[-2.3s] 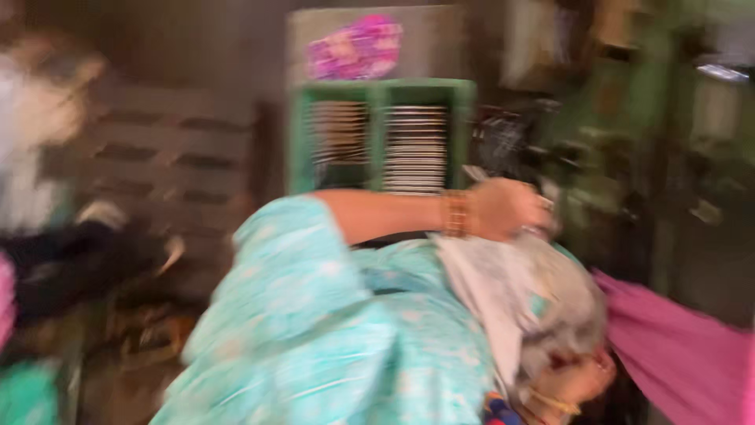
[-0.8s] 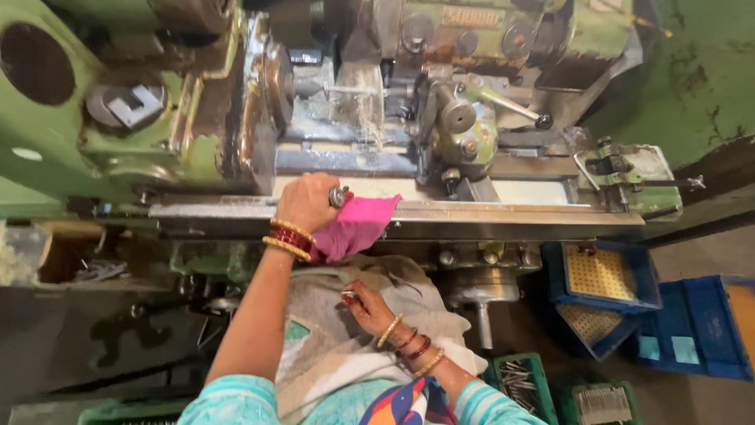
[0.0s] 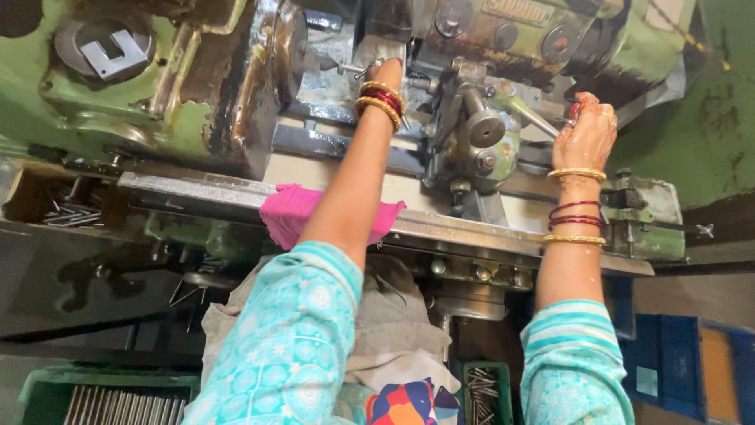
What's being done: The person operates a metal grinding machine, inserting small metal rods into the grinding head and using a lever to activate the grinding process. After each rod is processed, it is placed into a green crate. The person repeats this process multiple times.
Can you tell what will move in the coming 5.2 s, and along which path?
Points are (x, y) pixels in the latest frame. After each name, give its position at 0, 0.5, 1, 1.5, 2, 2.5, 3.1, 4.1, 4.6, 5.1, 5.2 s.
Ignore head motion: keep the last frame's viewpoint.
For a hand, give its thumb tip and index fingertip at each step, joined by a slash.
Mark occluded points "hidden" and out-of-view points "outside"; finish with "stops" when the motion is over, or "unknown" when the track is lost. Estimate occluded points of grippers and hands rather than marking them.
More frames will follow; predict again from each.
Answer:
steel rod: (407, 80) (412, 78) (413, 82) (412, 84) (413, 86) (414, 90) (415, 92) (400, 119) (389, 107) (376, 110) (379, 112)
steel rod: (400, 117) (419, 111) (418, 109) hidden hidden hidden hidden (398, 102) (386, 89) (376, 92) (380, 94)
round metal driving clamp: (354, 70) (364, 68) (362, 71) (364, 73) (362, 75) (364, 78) (365, 80) hidden hidden hidden hidden
round metal driving clamp: (379, 65) (387, 68) (386, 65) (385, 66) (384, 67) (385, 73) (388, 74) (366, 83) (356, 73) (345, 82) (349, 84)
tailstock lever with black knob: (536, 118) (548, 119) (543, 122) (544, 122) (544, 124) (545, 128) (548, 130) (542, 127) (540, 126) (524, 134) (528, 134)
left hand: (399, 66)/(399, 73) (396, 67)/(403, 79) (394, 65)/(396, 78) (393, 63)/(401, 78) (392, 64)/(401, 78) (395, 69)/(398, 81) (396, 73)/(397, 83) (373, 74)/(380, 88) (362, 67)/(371, 80) (350, 78)/(357, 81) (350, 77)/(358, 80)
right hand: (570, 130)/(577, 104) (573, 148)/(580, 132) (570, 154)/(576, 137) (569, 156)/(576, 138) (570, 157)/(574, 139) (574, 160)/(578, 145) (575, 164)/(578, 150) (578, 146)/(575, 143) (573, 147)/(572, 144) (545, 167)/(553, 159) (550, 168)/(558, 154)

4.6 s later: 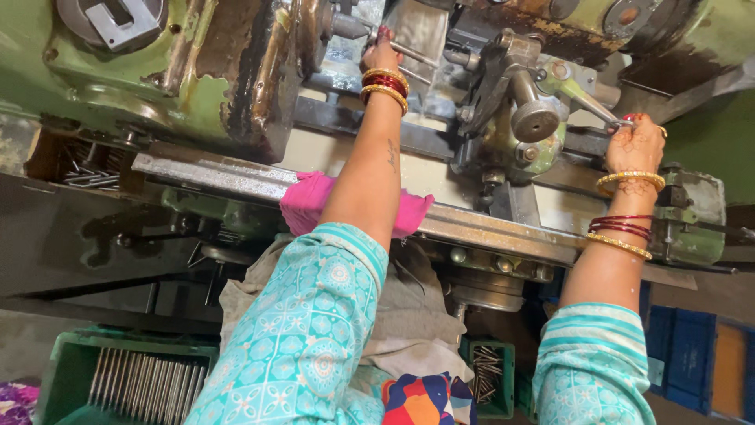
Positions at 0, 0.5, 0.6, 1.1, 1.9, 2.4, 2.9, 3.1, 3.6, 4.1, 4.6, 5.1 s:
steel rod: (414, 76) (398, 78) (402, 80) (382, 102) (172, 337) outside outside outside outside (222, 404) (225, 410) hidden
steel rod: (412, 54) (399, 57) (404, 60) (394, 77) (397, 172) hidden hidden hidden hidden hidden hidden hidden
round metal driving clamp: hidden hidden hidden hidden (178, 323) outside outside outside outside (337, 304) (329, 337) (341, 328)
round metal driving clamp: (377, 35) (365, 45) (370, 48) (351, 69) (356, 170) hidden hidden hidden hidden hidden hidden hidden
tailstock lever with black knob: (590, 103) (571, 114) (577, 114) (587, 168) stops
left hand: (385, 28)/(394, 43) (370, 41)/(379, 43) (371, 40)/(379, 43) (371, 60)/(375, 74) (176, 338)/(158, 328) outside outside outside (221, 424)/(196, 419) (233, 409)/(221, 394) (231, 418)/(233, 400) outside
right hand: (627, 129)/(625, 125) (591, 154)/(603, 145) (598, 156)/(610, 139) outside (532, 383)/(538, 367) (290, 386)/(290, 380) (246, 404)/(249, 407) (238, 417)/outside outside (359, 322)/(356, 314) (341, 344)/(345, 343) (351, 338)/(357, 336)

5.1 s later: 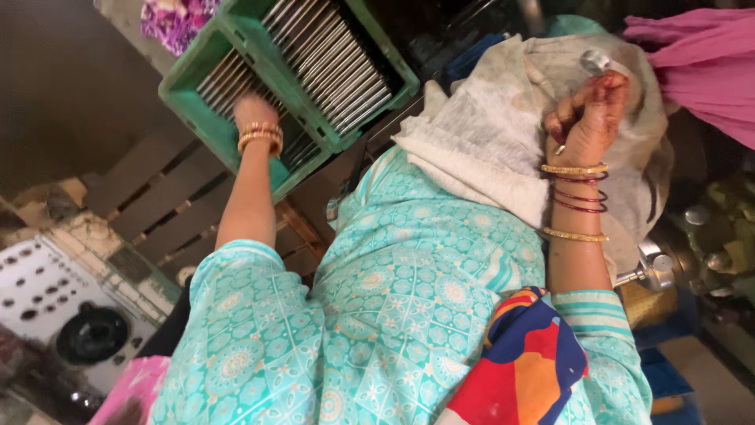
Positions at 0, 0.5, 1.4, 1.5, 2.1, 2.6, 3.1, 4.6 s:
steel rod: hidden hidden (414, 112) (479, 134) (533, 156) (545, 161) (622, 163) (693, 10)
round metal driving clamp: (596, 60) (510, 61) (512, 93) (517, 104) (554, 153) (543, 159) (655, 217) outside
left hand: (275, 104)/(273, 108) (326, 111)/(326, 107) (431, 112)/(441, 82) (495, 137)/(512, 97) (541, 165)/(550, 135) (580, 176)/(561, 168) (679, 215)/(648, 199) outside
right hand: (601, 83)/(602, 86) (538, 79)/(532, 82) (525, 116)/(514, 123) (528, 131)/(515, 137) (575, 184)/(568, 179) (550, 165)/(529, 144) (553, 149)/(539, 147) (524, 123)/(520, 119)

